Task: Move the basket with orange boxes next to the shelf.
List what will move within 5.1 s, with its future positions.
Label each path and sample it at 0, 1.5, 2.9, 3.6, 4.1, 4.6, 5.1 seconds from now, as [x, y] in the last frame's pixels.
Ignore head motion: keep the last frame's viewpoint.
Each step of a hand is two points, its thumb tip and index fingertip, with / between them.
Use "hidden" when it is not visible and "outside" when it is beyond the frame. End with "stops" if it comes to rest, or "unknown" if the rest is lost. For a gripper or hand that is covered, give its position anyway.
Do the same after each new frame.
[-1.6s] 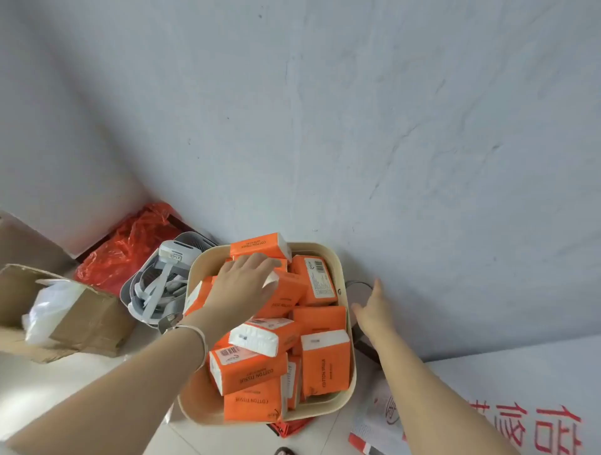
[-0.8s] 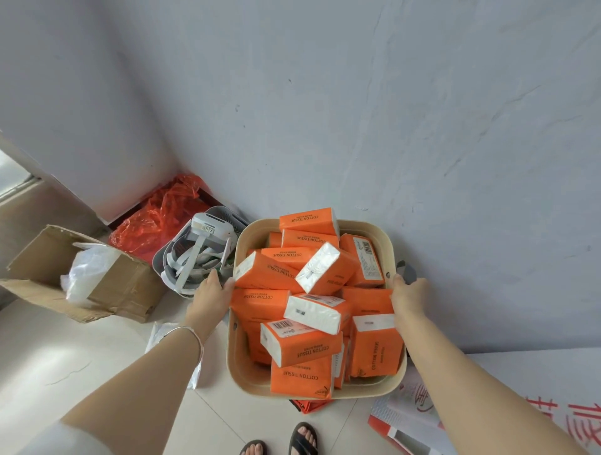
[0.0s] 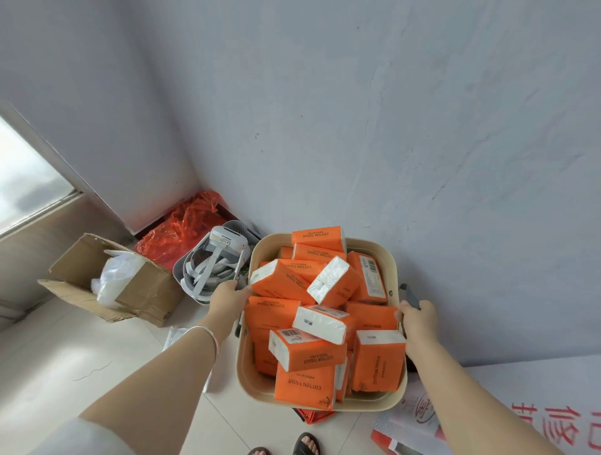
beige basket of orange tissue packs: [322, 322] outside hidden hidden hidden hidden hidden
left hand: [249, 288]/[246, 296] outside unknown

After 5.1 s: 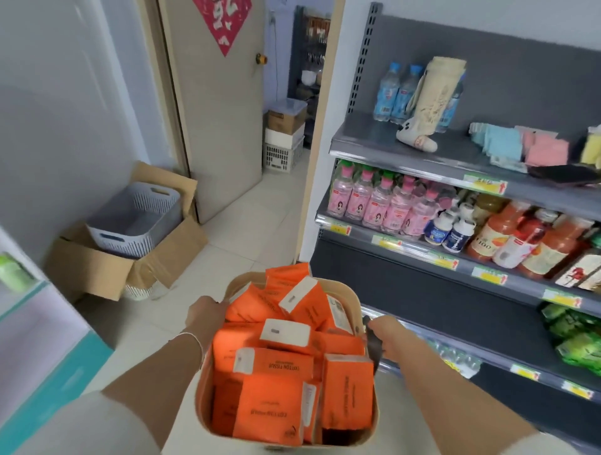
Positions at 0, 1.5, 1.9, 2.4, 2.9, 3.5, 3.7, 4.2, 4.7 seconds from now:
beige basket of orange tissue packs: [288, 363] [282, 319] [299, 313] [299, 303] [291, 308] [276, 300] [273, 294] [277, 289] [285, 285]
left hand: [224, 300]/[219, 317] [211, 297]/[216, 314] [231, 295]/[239, 309] [236, 295]/[242, 310] [224, 304]/[231, 320] [209, 288]/[214, 301] [207, 278]/[210, 292] [217, 264]/[215, 276] [229, 254]/[224, 266]
right hand: [370, 322]/[367, 323] [314, 257]/[317, 266] [322, 254]/[327, 261] [323, 251]/[330, 255] [316, 254]/[322, 254] [304, 243]/[309, 249] [304, 241]/[310, 249] [318, 240]/[321, 246] [328, 241]/[332, 246]

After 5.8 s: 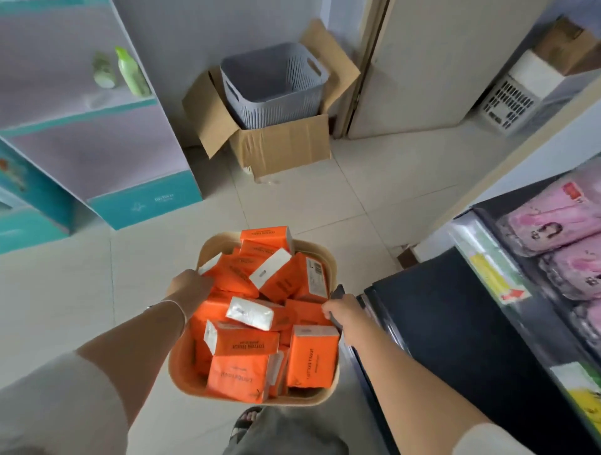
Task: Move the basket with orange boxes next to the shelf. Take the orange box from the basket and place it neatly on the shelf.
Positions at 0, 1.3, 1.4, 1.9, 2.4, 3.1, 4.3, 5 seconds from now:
beige basket of orange tissue packs: [257, 320] [291, 316] [293, 317] [299, 312] stops
orange tissue pack: [276, 275] [276, 275] [276, 275] [276, 275] [276, 275] [294, 300] [476, 324] [509, 305]
orange tissue pack: [226, 274] [226, 274] [226, 274] hidden hidden [262, 305] [428, 301] [467, 296]
left hand: [208, 277]/[208, 285] [260, 314]/[251, 313] [258, 323]/[250, 321] [258, 357]/[256, 351] [271, 323]/[270, 318] [262, 312]/[271, 297] [419, 314]/[434, 300] [468, 300]/[489, 292]
right hand: [327, 311]/[333, 302] [332, 327]/[335, 332] [332, 334]/[334, 344] [323, 367]/[326, 363] [320, 334]/[324, 325] [297, 318]/[304, 298] [486, 338]/[501, 320] [522, 315]/[541, 300]

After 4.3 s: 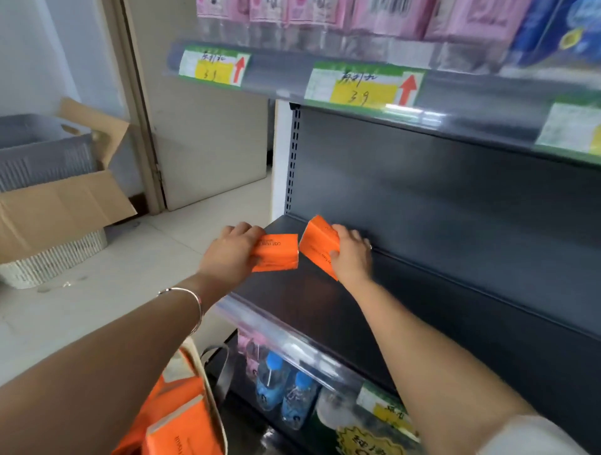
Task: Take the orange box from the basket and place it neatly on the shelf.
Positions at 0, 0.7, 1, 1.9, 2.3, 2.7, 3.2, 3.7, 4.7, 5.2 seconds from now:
orange tissue pack: [324, 247] [341, 222] [347, 214] stops
orange tissue pack: [269, 252] [312, 244] [315, 244] [338, 233] [338, 230] stops
orange tissue pack: [181, 432] [181, 432] [181, 432] [181, 432] [181, 432] [181, 432] [181, 432] [185, 448] [182, 374] [293, 276]
orange tissue pack: [70, 451] [70, 451] [70, 451] [70, 451] [70, 451] [70, 451] [77, 440] [101, 422] [90, 367] [214, 285]
left hand: [255, 256]/[262, 232] [306, 233]/[316, 216] [304, 231]/[316, 208] [301, 258]/[310, 247] [252, 259]/[267, 242] [110, 337]/[128, 314] [97, 449]/[107, 408] [98, 431]/[116, 404] [59, 371]/[79, 347] [196, 299]/[194, 272]
right hand: [336, 249]/[335, 224] [353, 222]/[355, 201] [323, 241]/[328, 220] [356, 241]/[358, 217] [321, 250]/[322, 228] [210, 318]/[209, 291] [146, 394]/[145, 366] [189, 434]/[180, 400] [178, 366]/[186, 339] [300, 284]/[309, 255]

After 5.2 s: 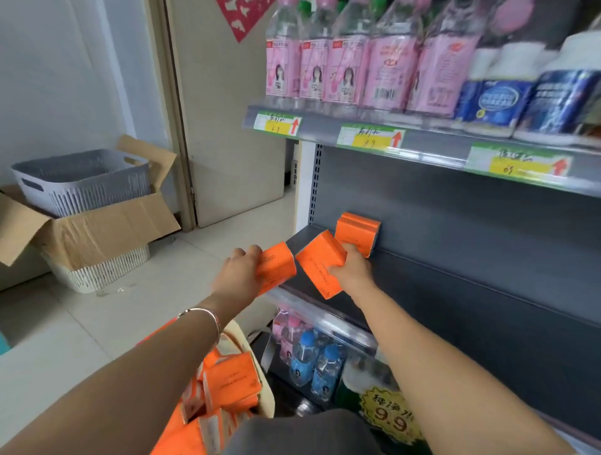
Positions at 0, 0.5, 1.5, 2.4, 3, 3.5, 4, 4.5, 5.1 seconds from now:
orange tissue pack: [324, 264] [355, 241] [353, 234] stops
orange tissue pack: [270, 267] [321, 249] [339, 249] [343, 248] [347, 244] stops
orange tissue pack: [183, 441] [183, 441] [183, 441] [183, 441] [183, 441] [183, 441] outside [174, 431] [259, 262]
orange tissue pack: [153, 430] [153, 430] [153, 430] [153, 430] [153, 430] [153, 434] [139, 413] [141, 390] [202, 273]
left hand: [260, 276]/[257, 258] [306, 247]/[317, 232] [324, 248]/[332, 230] [306, 261]/[312, 246] [184, 347]/[192, 331] [168, 452]/[179, 393] [139, 419]/[142, 395] [142, 398]/[149, 373] [190, 280]/[194, 259]
right hand: [330, 268]/[335, 248] [364, 245]/[364, 227] [342, 250]/[346, 232] [340, 249]/[345, 234] [238, 324]/[239, 304] [209, 378]/[209, 360] [189, 453]/[194, 422] [199, 412]/[180, 401] [269, 268]/[275, 249]

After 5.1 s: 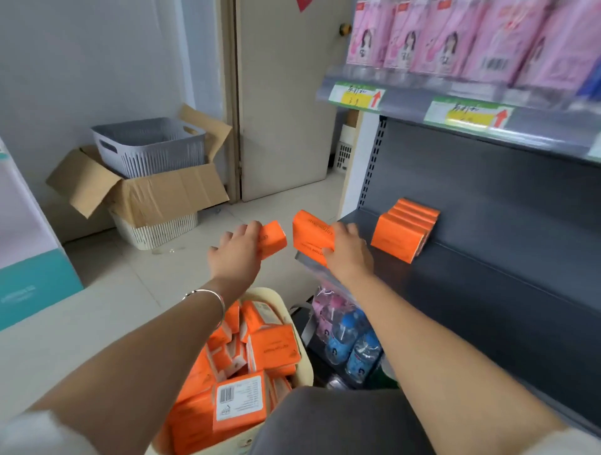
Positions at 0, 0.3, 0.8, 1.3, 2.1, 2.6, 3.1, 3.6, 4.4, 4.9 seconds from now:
orange tissue pack: [316, 238] [382, 237] [393, 242] [397, 235] stops
orange tissue pack: [262, 242] [329, 234] [366, 239] [382, 254] [383, 248] stops
orange tissue pack: [274, 347] [274, 347] [274, 347] [274, 347] [274, 347] [274, 347] [271, 352] [277, 357] [308, 276] [374, 252]
orange tissue pack: [197, 373] [197, 373] [197, 373] [197, 373] [197, 373] [197, 373] [194, 364] [203, 358] [255, 285] [357, 248]
left hand: [251, 248]/[256, 228] [315, 236]/[326, 216] [359, 235]/[367, 216] [374, 248]/[374, 217] [320, 257]/[323, 247] [226, 305]/[231, 293] [194, 365]/[192, 342] [212, 363]/[216, 343] [251, 283]/[260, 264] [336, 248]/[351, 232]
right hand: [326, 245]/[332, 228] [392, 246]/[397, 224] [401, 245]/[408, 230] [391, 250]/[402, 236] [365, 253]/[371, 242] [281, 303]/[276, 293] [258, 338]/[252, 326] [275, 350]/[272, 324] [308, 277]/[314, 253] [385, 250]/[377, 228]

